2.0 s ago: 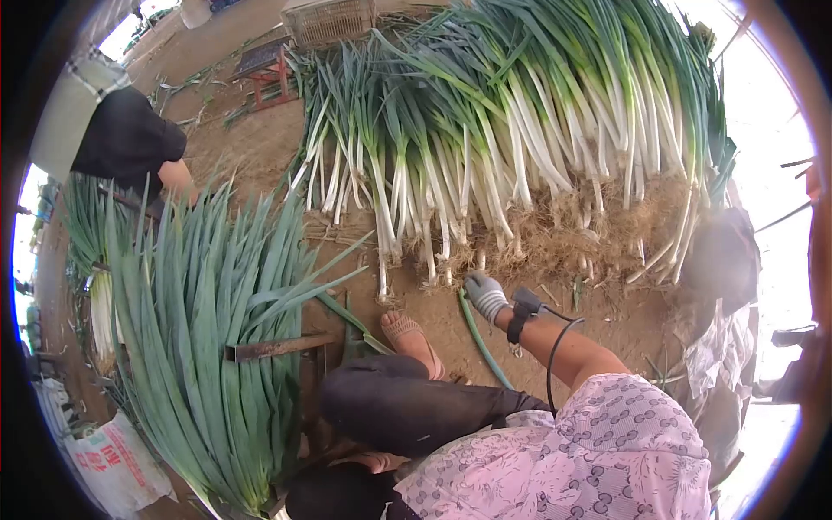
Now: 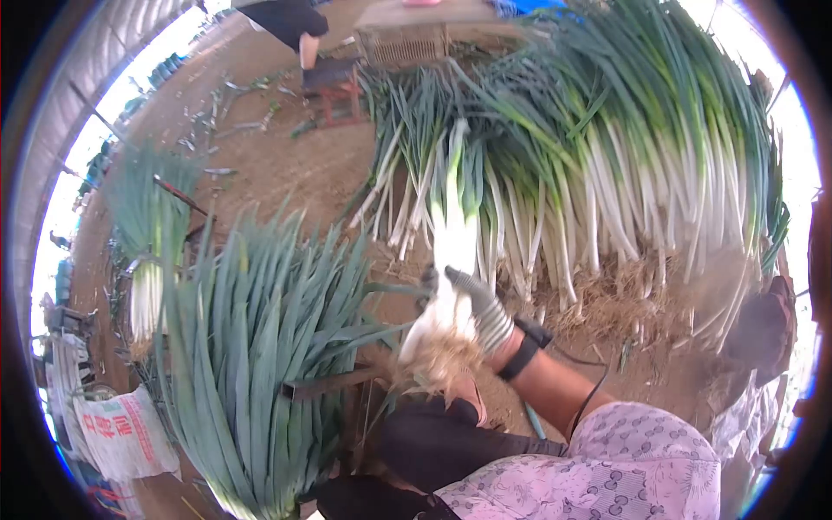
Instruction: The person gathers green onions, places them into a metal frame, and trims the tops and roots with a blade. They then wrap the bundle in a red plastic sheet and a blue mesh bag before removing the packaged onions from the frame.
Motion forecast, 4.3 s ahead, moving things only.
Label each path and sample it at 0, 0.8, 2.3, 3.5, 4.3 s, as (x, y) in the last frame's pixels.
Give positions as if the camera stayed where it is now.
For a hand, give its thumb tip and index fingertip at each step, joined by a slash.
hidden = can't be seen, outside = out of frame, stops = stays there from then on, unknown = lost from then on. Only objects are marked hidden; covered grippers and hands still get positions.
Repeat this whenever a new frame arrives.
bunch of green onions: (455, 247) outside outside outside outside
left hand: (251, 519)/outside outside outside outside outside

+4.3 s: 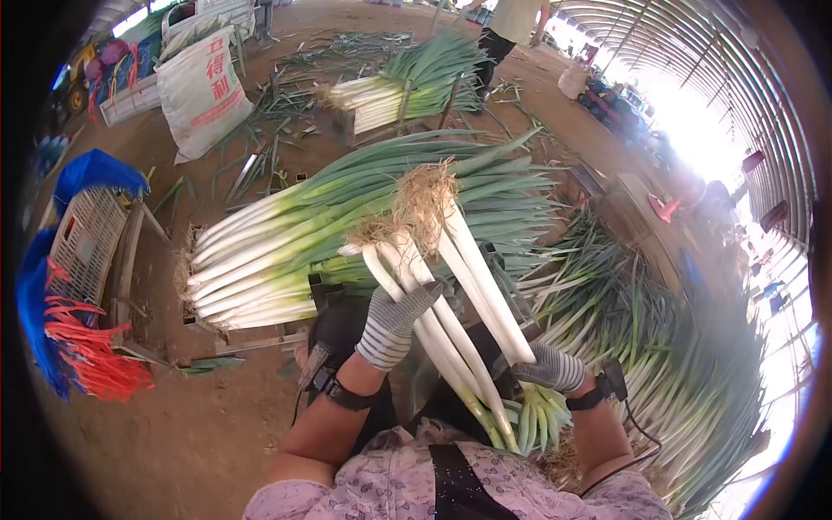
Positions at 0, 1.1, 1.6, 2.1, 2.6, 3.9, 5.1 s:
bunch of green onions: (478, 335) (460, 345) (463, 344) (453, 313) (306, 194) (296, 208) (363, 258)
left hand: (431, 291)/(433, 280) (442, 292)/(440, 252) (424, 272)/(415, 234) (451, 266)/(439, 253) (220, 202)/(227, 200) (210, 242)/(196, 233) (165, 338)/(155, 337)
right hand: (508, 374)/(501, 367) (486, 353)/(474, 351) (482, 381)/(485, 348) (461, 376)/(483, 336) (367, 190)/(319, 162) (269, 236)/(270, 197) (270, 232)/(272, 195)

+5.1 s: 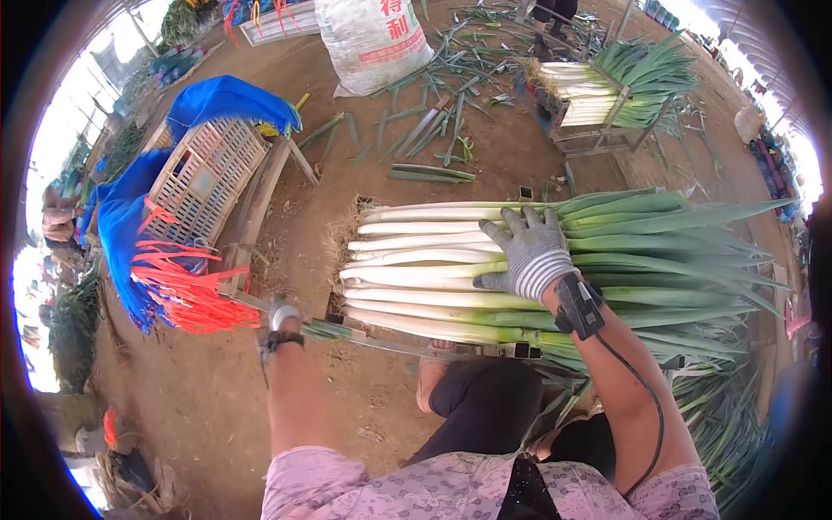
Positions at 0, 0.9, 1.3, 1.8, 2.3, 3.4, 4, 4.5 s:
left hand: (290, 303)/(278, 298) (473, 230)/(468, 206) (472, 229)/(470, 204) (478, 227)/(478, 204) (482, 226)/(478, 201) (483, 213)/(476, 195) (529, 233)/(517, 213) (548, 234)/(536, 213)
right hand: (481, 275)/(491, 219) (600, 229)/(617, 230) (648, 232)/(654, 234) (649, 226)/(651, 223) (605, 222)/(608, 201) (615, 478)/(613, 474) (649, 431)/(651, 425) (628, 405)/(628, 402)

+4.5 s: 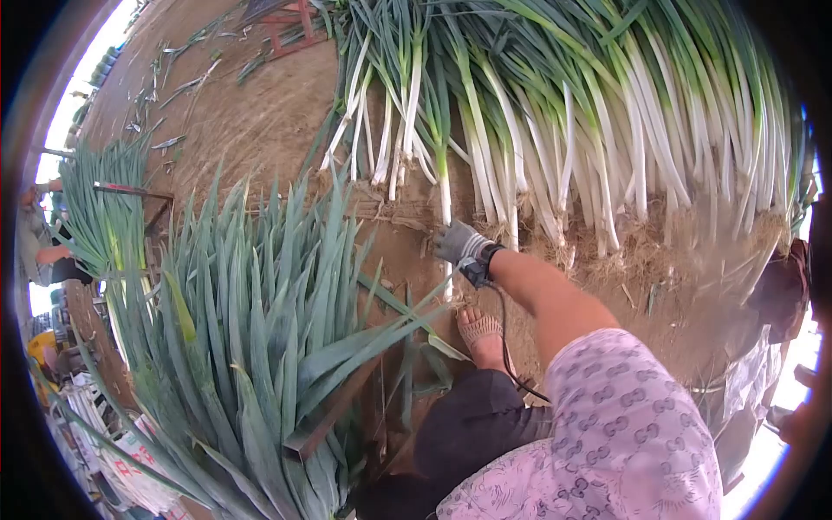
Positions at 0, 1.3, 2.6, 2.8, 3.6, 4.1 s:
single long green onion: (443, 179) (311, 481) (296, 509) (300, 511) (279, 481) outside
left hand: (253, 514)/(243, 506) outside outside outside outside outside
right hand: (445, 254)/(441, 252) outside outside outside outside outside

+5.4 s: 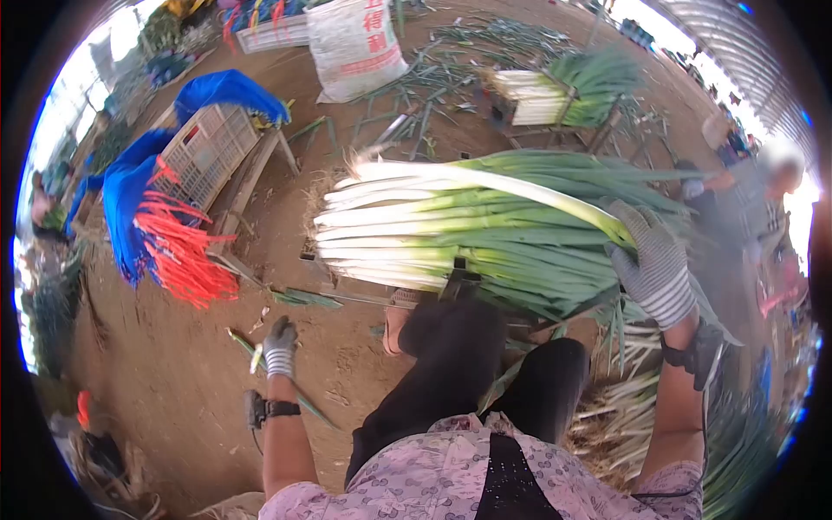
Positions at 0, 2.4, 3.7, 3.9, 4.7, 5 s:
green onion with bushy roots: hidden hidden (614, 370) (590, 302) (452, 174) (454, 177)

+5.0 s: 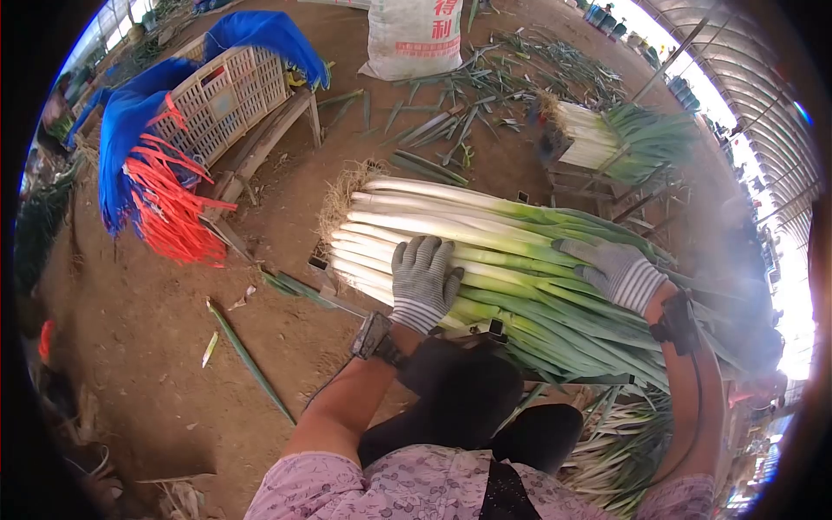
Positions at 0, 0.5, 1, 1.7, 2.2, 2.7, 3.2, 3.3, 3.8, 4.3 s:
left hand: (457, 271)/(447, 245) (452, 259)/(445, 232) (479, 219)/(472, 193) (489, 213)/(478, 193) (489, 212)/(490, 195) (490, 217)/(490, 196) (491, 209)/(492, 190) (490, 210)/(493, 191) (485, 210)/(490, 191) (484, 222)/(487, 201)
right hand: (584, 271)/(566, 247) (565, 260)/(547, 247) (549, 245)/(557, 217) (555, 222)/(564, 213) (556, 223)/(557, 216) (590, 232)/(586, 209) (595, 267)/(595, 219) (594, 268)/(593, 219) (590, 266)/(590, 224) (552, 198)/(551, 194)

